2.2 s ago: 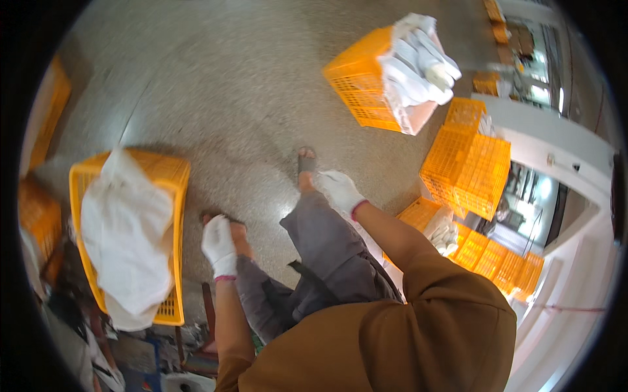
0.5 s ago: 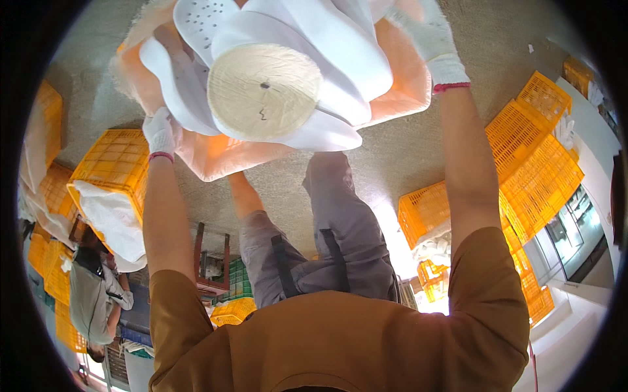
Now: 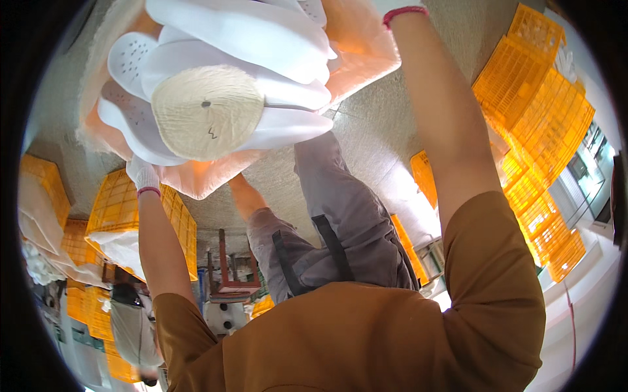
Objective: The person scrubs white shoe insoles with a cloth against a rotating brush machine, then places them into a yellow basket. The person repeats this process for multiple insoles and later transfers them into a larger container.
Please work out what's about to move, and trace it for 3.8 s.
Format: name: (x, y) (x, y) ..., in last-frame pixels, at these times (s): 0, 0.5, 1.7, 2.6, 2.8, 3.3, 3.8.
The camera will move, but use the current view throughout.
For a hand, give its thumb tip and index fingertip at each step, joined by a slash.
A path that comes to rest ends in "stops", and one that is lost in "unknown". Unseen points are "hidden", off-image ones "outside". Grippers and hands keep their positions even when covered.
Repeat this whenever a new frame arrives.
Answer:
cloth-lined yellow crate of white soles: (235, 78) (205, 84) (118, 342) (130, 354) (142, 357) (136, 337) (185, 287)
left hand: (140, 145)/(141, 146) (156, 154)/(160, 152) (162, 341)/(164, 336) (167, 348)/(170, 339) (175, 357)/(180, 344) (212, 336)/(218, 329) (310, 309)/(326, 298)

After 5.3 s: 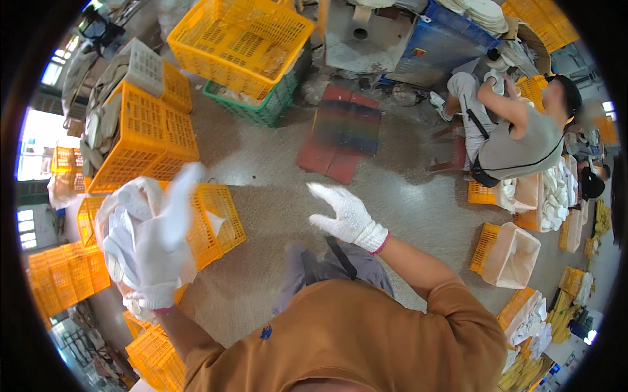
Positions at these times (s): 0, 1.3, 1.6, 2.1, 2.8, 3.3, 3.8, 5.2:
cloth-lined yellow crate of white soles: (147, 240) (147, 240) (147, 240) (147, 240) (143, 239) (133, 239) (115, 247) (105, 233)
yellow crate holding loose white cloth: (214, 223) (214, 223) (214, 223) (214, 223) hidden hidden (153, 212) (134, 189)
white shoe sole: (177, 208) (360, 35) (331, 66) (170, 171) (140, 233) (140, 233) (140, 233) hidden
left hand: (186, 242)/(177, 218) (356, 37)/(352, 38) (313, 90)/(313, 86) (217, 214)/(226, 222) (193, 276)/(200, 280) (180, 276)/(186, 277) (157, 276)/(164, 279) (162, 42)/(162, 39)
right hand: (313, 221)/(311, 188) (361, 43)/(375, 40) (361, 64)/(353, 64) (191, 166)/(186, 151) (151, 187)/(155, 166) (144, 195)/(147, 187) (105, 211)/(111, 193) (232, 136)/(234, 138)

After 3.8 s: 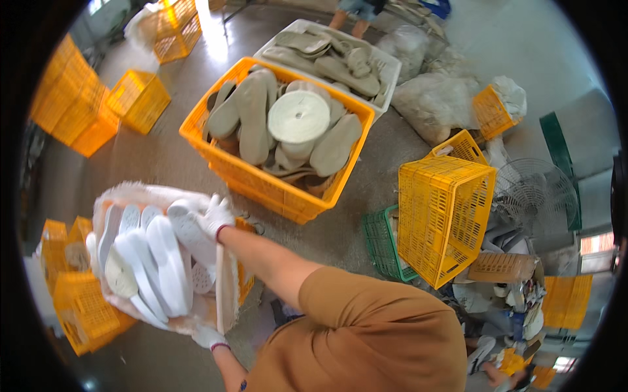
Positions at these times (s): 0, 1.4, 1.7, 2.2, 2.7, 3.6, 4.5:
cloth-lined yellow crate of white soles: (167, 260) (169, 239) stops
yellow crate holding loose white cloth: (244, 265) (253, 228) stops
grey-beige shoe sole: hidden hidden hidden hidden hidden (436, 74) (476, 324)
left hand: (196, 322)/(199, 326) (456, 188)/(454, 175) (473, 187)/(468, 177) (472, 184)/(464, 177) (411, 154)/(406, 155) (415, 83)/(416, 71) (485, 309)/(489, 307)
right hand: (193, 214)/(217, 196) (390, 307)/(387, 307) (388, 322)/(384, 324) (393, 316)/(388, 318) (417, 311)/(413, 313) (389, 284)/(391, 282) (463, 338)/(479, 330)

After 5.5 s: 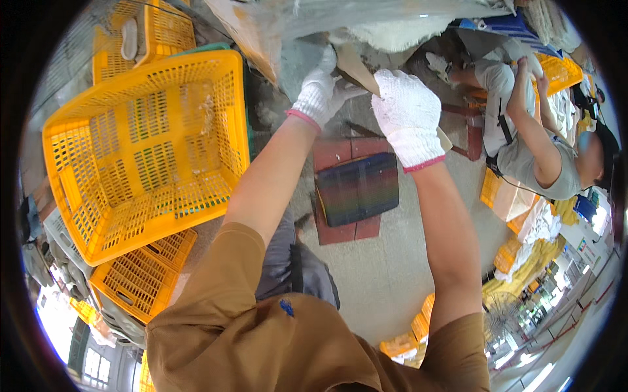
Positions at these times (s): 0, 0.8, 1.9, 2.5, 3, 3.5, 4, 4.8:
empty yellow plastic crate: (147, 157) (147, 157) (147, 157) (145, 141) (148, 259) outside (450, 265) (417, 194)
grey-beige shoe sole: (365, 76) (367, 113) hidden hidden hidden hidden hidden hidden
left hand: (328, 47)/(342, 54) (330, 94)/(346, 91) (70, 286)/(66, 287) (77, 177)/(79, 170) (103, 303)/(81, 276) outside (464, 262)/(464, 246) (431, 171)/(429, 160)
right hand: (381, 90)/(381, 82) (384, 143)/(391, 137) (255, 264)/(256, 268) (315, 331)/(316, 327) (274, 325)/(272, 328) (319, 329)/(316, 332) (320, 336)/(315, 337) (348, 341)/(344, 335)

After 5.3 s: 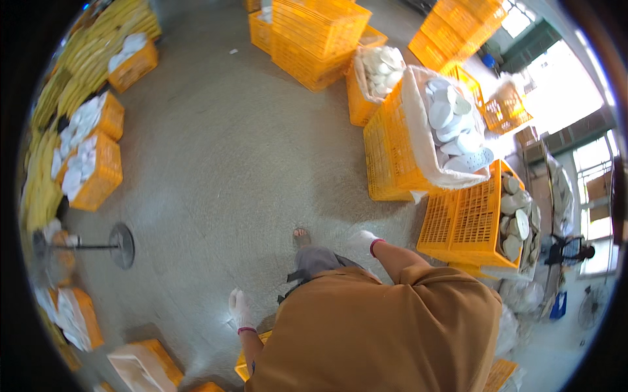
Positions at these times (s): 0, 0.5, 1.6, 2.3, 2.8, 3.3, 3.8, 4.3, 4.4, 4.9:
white woven liner sack: hidden (451, 309) (440, 350) (494, 391) outside outside (258, 387) outside (207, 389) (237, 371)
left hand: (240, 293)/(240, 291) (229, 216)/(228, 217) (349, 194)/(351, 192) (433, 317)/(414, 320) outside (302, 379)/(301, 374) (297, 361)/(302, 357) (225, 376)/(226, 378) (228, 381)/(224, 381) outside
right hand: (349, 246)/(351, 243) (357, 211)/(357, 214) (404, 356)/(403, 363) (409, 375)/(407, 373) (264, 355)/(256, 347) (275, 354)/(273, 352) (215, 335)/(215, 335) (194, 365)/(191, 365) (184, 358)/(175, 356) (208, 290)/(205, 288)

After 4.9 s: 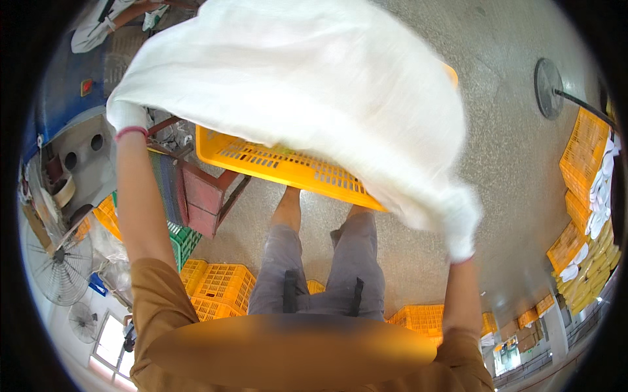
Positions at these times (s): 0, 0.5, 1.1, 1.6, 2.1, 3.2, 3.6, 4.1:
empty yellow plastic crate: (309, 162) (309, 162) (309, 162) (309, 162) (317, 133) (208, 67) stops
white woven liner sack: (314, 93) (329, 87) (320, 84) (310, 129) (312, 128) (202, 68) stops
left hand: (136, 79)/(133, 67) (183, 11)/(183, 7) (263, 121)/(259, 107) (210, 183)/(206, 179) (215, 173)/(207, 159) (248, 209)/(251, 206) (247, 181)/(252, 182) (361, 189)/(359, 183)
right hand: (445, 201)/(449, 196) (487, 94)/(482, 98) (416, 141)/(432, 122) (335, 218)/(337, 205) (429, 127)/(432, 122) (302, 117)/(302, 104) (453, 292)/(455, 287) (291, 302)/(288, 296)

